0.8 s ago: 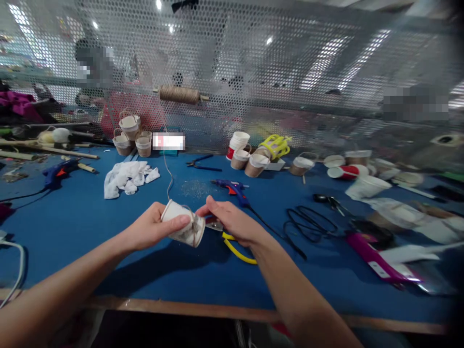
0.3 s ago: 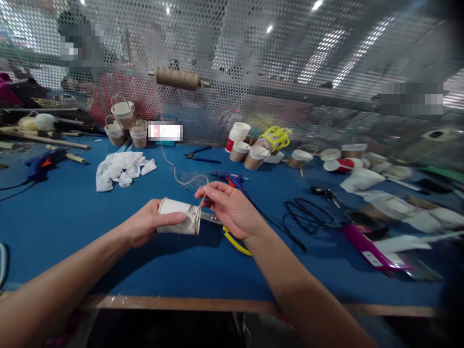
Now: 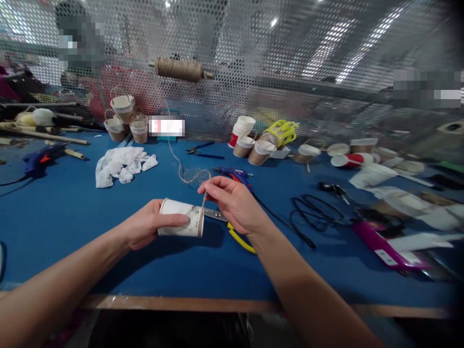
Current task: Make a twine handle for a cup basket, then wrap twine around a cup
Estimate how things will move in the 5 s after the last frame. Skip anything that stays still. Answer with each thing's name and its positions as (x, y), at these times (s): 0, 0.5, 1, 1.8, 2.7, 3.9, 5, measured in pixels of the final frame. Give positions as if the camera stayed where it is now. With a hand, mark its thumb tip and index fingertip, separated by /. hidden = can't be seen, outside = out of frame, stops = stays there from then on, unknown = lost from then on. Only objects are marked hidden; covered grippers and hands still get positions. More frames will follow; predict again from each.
white paper cup: (181, 218) (181, 221) (182, 219) (175, 207) (175, 205) (182, 211) (181, 202)
strand of jute twine: (188, 181) (187, 182) (187, 184) (181, 180) (180, 181) (181, 180) (176, 171)
left hand: (192, 218)/(196, 213) (194, 218)/(196, 219) (192, 220)/(195, 218) (186, 204)/(191, 199) (186, 203)/(187, 199) (193, 207)/(192, 209) (191, 195)/(187, 203)
right hand: (204, 186)/(205, 188) (201, 189)/(202, 191) (199, 193)/(201, 197) (202, 190)/(199, 197) (196, 208)/(196, 214) (206, 197)/(192, 199) (237, 181)/(250, 182)

